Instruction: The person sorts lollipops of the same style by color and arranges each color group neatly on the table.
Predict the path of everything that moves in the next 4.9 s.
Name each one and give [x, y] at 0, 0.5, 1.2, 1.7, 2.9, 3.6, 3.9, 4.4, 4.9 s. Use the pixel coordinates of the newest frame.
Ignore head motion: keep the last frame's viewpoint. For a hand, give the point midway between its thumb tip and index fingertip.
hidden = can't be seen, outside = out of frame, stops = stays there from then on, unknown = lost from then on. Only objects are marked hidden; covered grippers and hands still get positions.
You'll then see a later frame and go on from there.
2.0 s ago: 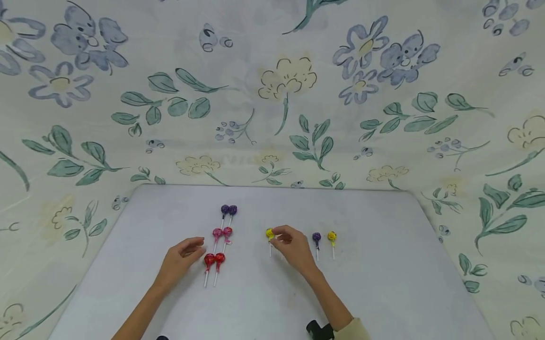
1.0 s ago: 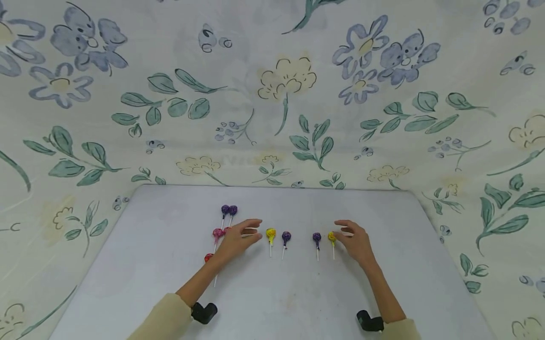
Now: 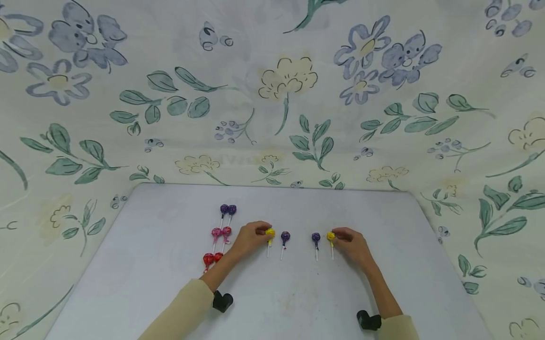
yellow lollipop: [270, 237] [265, 227] [254, 215] stops
yellow lollipop: [331, 240] [331, 239] [331, 239] [333, 237] [279, 214] [265, 215] [263, 215] stops
left hand: [258, 231] [252, 221] [240, 209] stops
right hand: [318, 234] [318, 234] [317, 235] [319, 232] [266, 209] [251, 212] stops

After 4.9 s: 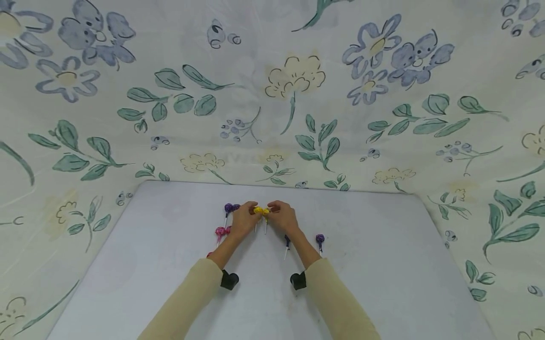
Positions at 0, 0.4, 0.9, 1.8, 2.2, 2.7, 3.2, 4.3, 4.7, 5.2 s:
purple lollipop: [287, 241] [287, 241] [287, 241] [287, 241] [288, 240] [289, 241] [284, 241] [251, 238] stops
purple lollipop: [320, 242] [320, 242] [320, 242] [320, 242] [319, 242] [319, 242] [319, 241] [319, 242] [317, 240] [296, 229]
left hand: [246, 208] [247, 204] [259, 212] [275, 232] [277, 232] [277, 235] [272, 235] [239, 231] stops
right hand: [253, 210] [258, 207] [279, 207] [306, 232] [305, 236] [304, 236] [304, 236] [304, 236] [302, 234] [281, 224]

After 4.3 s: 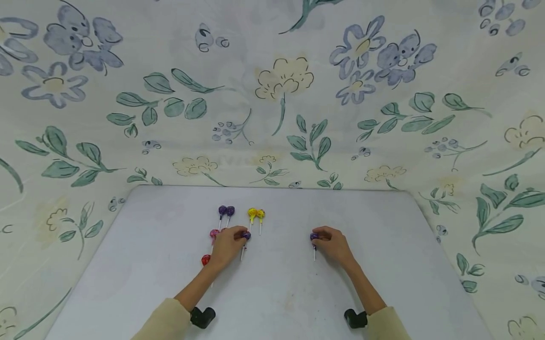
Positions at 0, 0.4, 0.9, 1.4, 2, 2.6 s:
purple lollipop: [313, 241] [312, 239] [290, 229] [265, 233] [260, 240] [259, 239]
right hand: [299, 236] [297, 234] [275, 224] [252, 228] [246, 234] [245, 234]

